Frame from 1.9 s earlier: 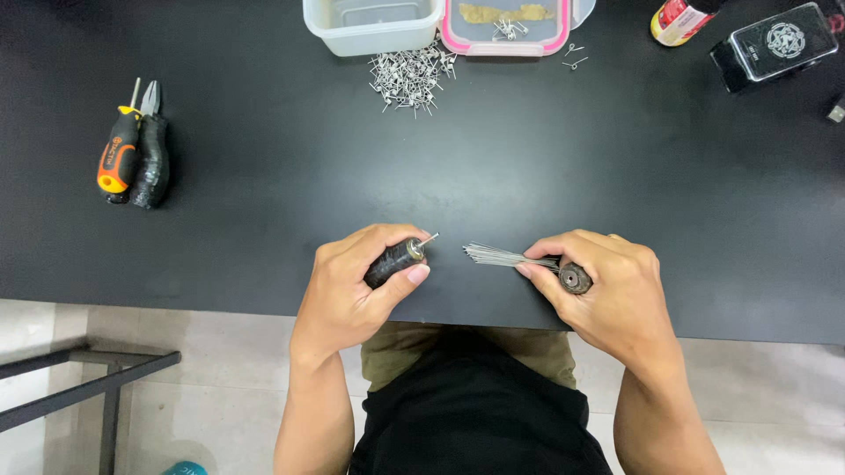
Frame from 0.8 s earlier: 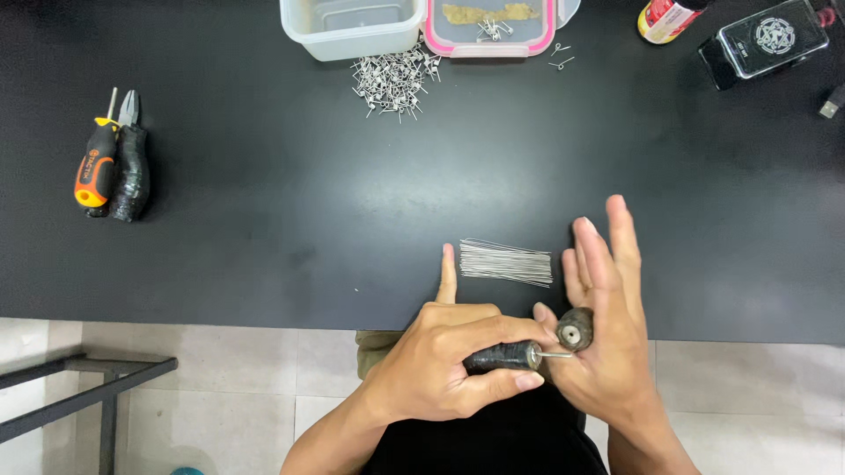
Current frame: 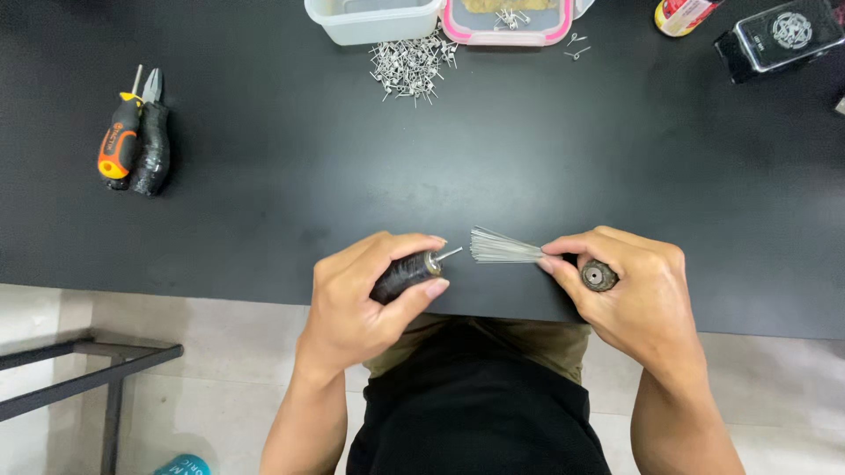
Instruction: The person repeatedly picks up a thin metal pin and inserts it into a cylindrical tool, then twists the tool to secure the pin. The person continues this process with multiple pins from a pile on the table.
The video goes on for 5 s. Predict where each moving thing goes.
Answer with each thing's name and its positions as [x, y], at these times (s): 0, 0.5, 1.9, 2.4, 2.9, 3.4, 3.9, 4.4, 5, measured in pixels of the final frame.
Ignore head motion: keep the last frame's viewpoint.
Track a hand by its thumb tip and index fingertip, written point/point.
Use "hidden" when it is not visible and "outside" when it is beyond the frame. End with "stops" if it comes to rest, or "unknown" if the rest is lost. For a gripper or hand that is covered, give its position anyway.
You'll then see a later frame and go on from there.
black cylindrical tool with metal rod: [407, 274] [432, 305] [476, 337] [478, 317] [481, 305] [491, 307] [516, 313] [511, 302] [514, 301]
olive-gray cylindrical twisting tool with hole: [598, 274] [670, 282] [641, 302] [594, 286] [579, 306] [562, 307] [565, 306] [566, 287] [564, 286]
thin metal pin: hidden [549, 291] [535, 336] [527, 291] [527, 264] [525, 274] hidden hidden hidden
left hand: [442, 274]/[435, 249] [461, 324]/[484, 286] [502, 368]/[536, 337] [512, 347]/[532, 294] [516, 326]/[527, 279] [522, 330]/[526, 281] [517, 333]/[560, 237] [509, 313]/[547, 266] [511, 317]/[550, 252]
right hand: [544, 257]/[549, 253] [579, 270]/[590, 272] [562, 306]/[568, 310] [618, 290]/[606, 277] [561, 328]/[590, 309] [555, 334]/[587, 296] [572, 315]/[558, 288] [605, 256]/[551, 274] [597, 268]/[604, 311]

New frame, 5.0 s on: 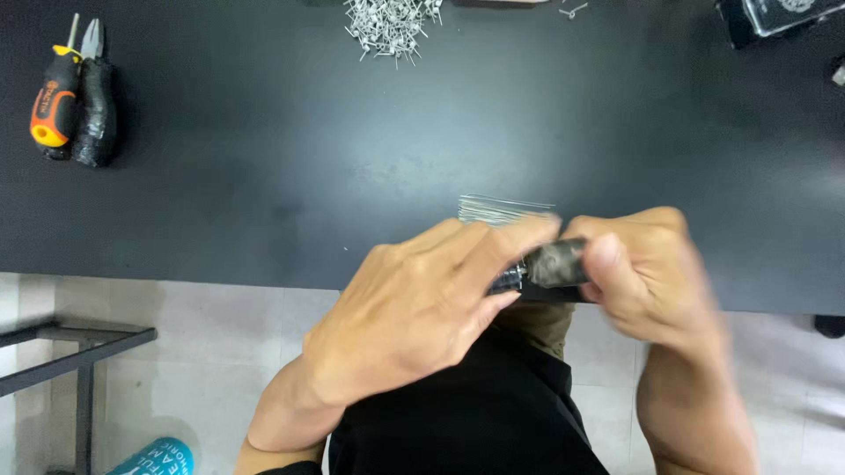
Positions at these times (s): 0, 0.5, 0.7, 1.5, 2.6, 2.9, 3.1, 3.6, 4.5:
black cylindrical tool with metal rod: [504, 280] [505, 282] [479, 285] [446, 246] [435, 278] [461, 310] [462, 310] [464, 311] [470, 272]
olive-gray cylindrical twisting tool with hole: [557, 264] [547, 274] [566, 279] [614, 243] [687, 248] [648, 262] [640, 260] [638, 259] [581, 276]
thin metal pin: hidden hidden [515, 278] [485, 240] hidden hidden hidden hidden hidden
thin metal pin: hidden hidden hidden hidden [554, 264] [529, 307] [527, 309] [528, 306] [525, 225]
left hand: [501, 297]/[544, 227] [497, 302]/[540, 205] [511, 313]/[517, 204] [468, 259]/[475, 225] [464, 303]/[497, 260] [482, 342]/[538, 293] [487, 345]/[536, 296] [490, 344]/[526, 311] [511, 299]/[521, 245]
right hand: [596, 244]/[596, 289] [574, 246]/[607, 288] [556, 305]/[566, 251] [566, 220]/[567, 207] [591, 239]/[605, 241] [567, 264]/[568, 270] [563, 268]/[562, 271] [560, 265]/[560, 268] [562, 303]/[610, 257]

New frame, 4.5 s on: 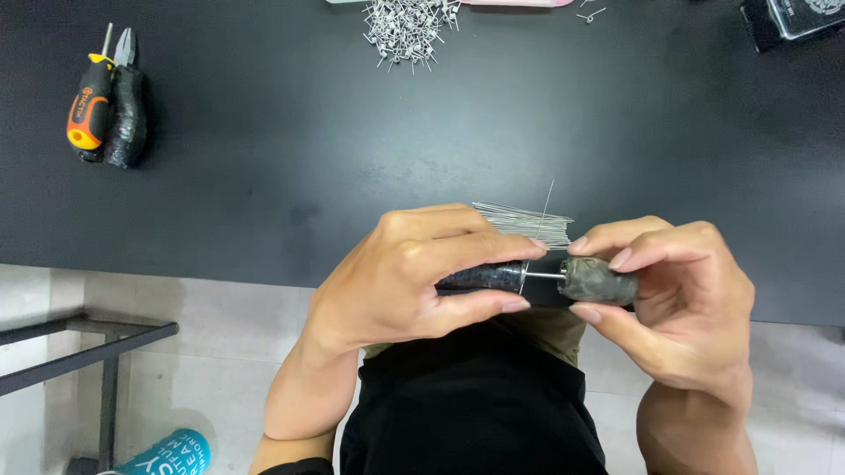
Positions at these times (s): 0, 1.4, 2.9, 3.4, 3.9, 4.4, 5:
black cylindrical tool with metal rod: [485, 277] [523, 292] [497, 286] [480, 271] [375, 157] [431, 236] [483, 317]
olive-gray cylindrical twisting tool with hole: [597, 282] [578, 281] [597, 279] [627, 243] [614, 252] [636, 247] [666, 279]
thin metal pin: [540, 231] [550, 327] [529, 281] [514, 266] hidden hidden hidden
left hand: [525, 304]/[536, 251] [531, 306]/[570, 214] [525, 322]/[537, 220] [507, 279]/[509, 257] [386, 169]/[375, 58] [467, 254]/[485, 208] [505, 347]/[561, 296]
right hand: [577, 309]/[627, 264] [573, 303]/[578, 266] [591, 310]/[605, 249] [578, 221]/[584, 218] [548, 255]/[563, 211] [573, 219]/[570, 225] [581, 280]/[582, 285]

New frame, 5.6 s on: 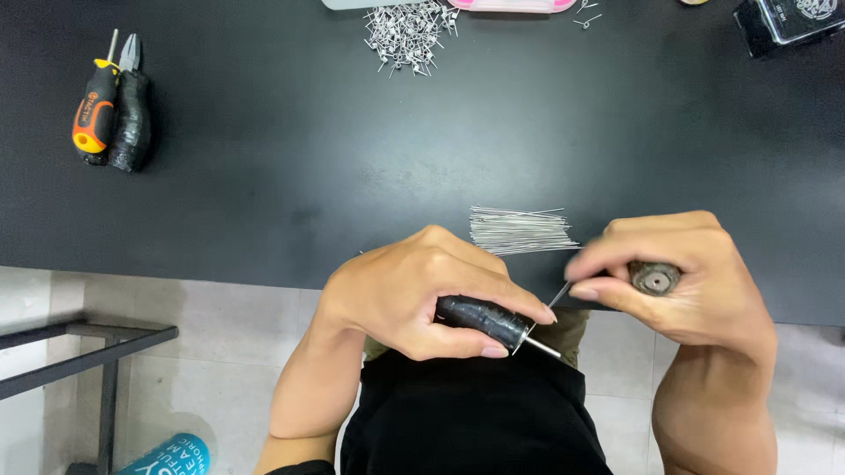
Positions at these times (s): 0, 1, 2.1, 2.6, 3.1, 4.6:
black cylindrical tool with metal rod: [483, 319] [494, 282] [526, 284] [519, 276] [520, 283] [371, 159]
olive-gray cylindrical twisting tool with hole: [654, 277] [575, 283] [574, 273] [573, 260] [577, 274] [612, 251]
thin metal pin: [544, 314] [537, 240] hidden hidden [541, 286] hidden
left hand: [510, 352]/[545, 320] [530, 304]/[541, 249] [522, 299]/[575, 218] [516, 286]/[546, 236] [524, 298]/[529, 260] [387, 173]/[367, 65]
right hand: [569, 289]/[576, 280] [569, 306]/[605, 278] [609, 251]/[588, 294] [622, 248]/[556, 232] [564, 309]/[563, 261] [547, 257]/[563, 195]

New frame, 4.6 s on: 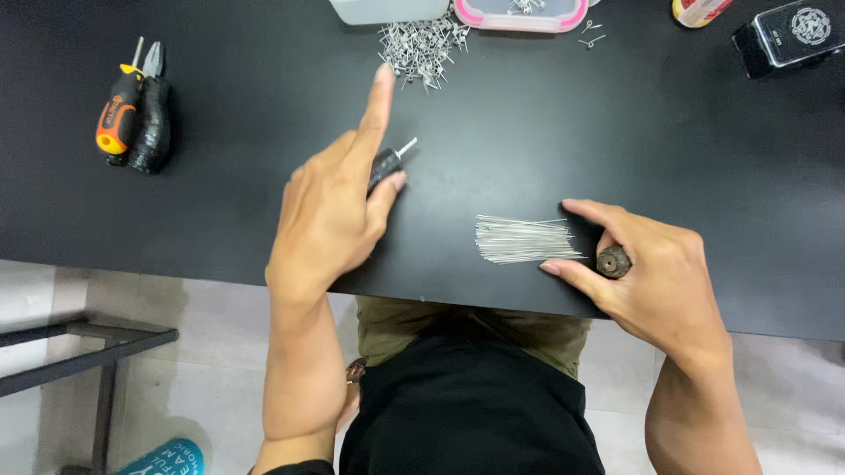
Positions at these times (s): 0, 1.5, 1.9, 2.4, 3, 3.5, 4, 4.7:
black cylindrical tool with metal rod: [383, 166] [487, 320] [488, 321] [487, 304] [490, 289] [502, 288] [529, 295] [522, 281]
olive-gray cylindrical twisting tool with hole: [614, 261] [661, 281] [661, 284] [614, 267] [600, 290] [580, 289] [585, 290] [576, 269]
thin metal pin: hidden [548, 321] [550, 321] [548, 277] [543, 245] [537, 250] [560, 333] [543, 300]
left hand: [397, 180]/[384, 77] [511, 353]/[557, 311] [514, 357]/[551, 325] [516, 326]/[547, 284] [529, 307]/[541, 259] [538, 308]/[542, 258] [537, 310]/[570, 252] [530, 296]/[546, 249]
right hand: [550, 266]/[567, 206] [583, 288]/[583, 288] [581, 287]/[583, 288] [627, 279]/[612, 248] [583, 313]/[622, 298] [573, 310]/[614, 284] [573, 324]/[587, 267] [582, 317]/[589, 243]

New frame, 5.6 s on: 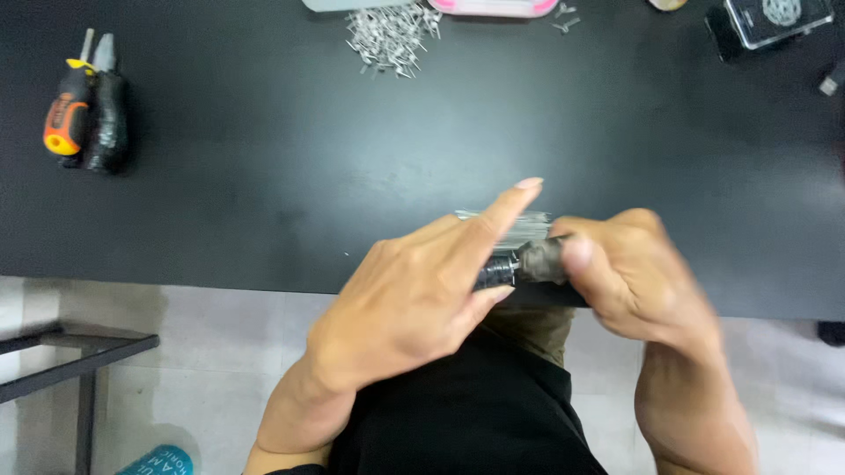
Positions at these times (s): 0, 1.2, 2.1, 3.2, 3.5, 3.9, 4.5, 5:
black cylindrical tool with metal rod: [494, 272] [432, 236] [420, 243] [467, 315] [470, 297] [474, 278] [482, 280] [515, 291]
olive-gray cylindrical twisting tool with hole: [545, 260] [610, 244] [654, 242] [623, 273] [591, 252] [586, 282] [566, 281] [574, 287]
thin metal pin: hidden hidden hidden [525, 314] [526, 271] [531, 234] [528, 237] [545, 340]
left hand: [502, 294]/[527, 185] [458, 248]/[465, 223] [458, 264]/[479, 212] [491, 351]/[528, 320] [507, 326]/[529, 276] [518, 298]/[527, 252] [520, 297]/[527, 251] [526, 310]/[552, 260]
right hand: [567, 246]/[595, 278] [562, 223]/[562, 214] [576, 222]/[577, 227] [550, 288]/[548, 287] [606, 263]/[595, 234] [563, 309]/[609, 268] [558, 299]/[596, 277] [622, 271]/[601, 306]

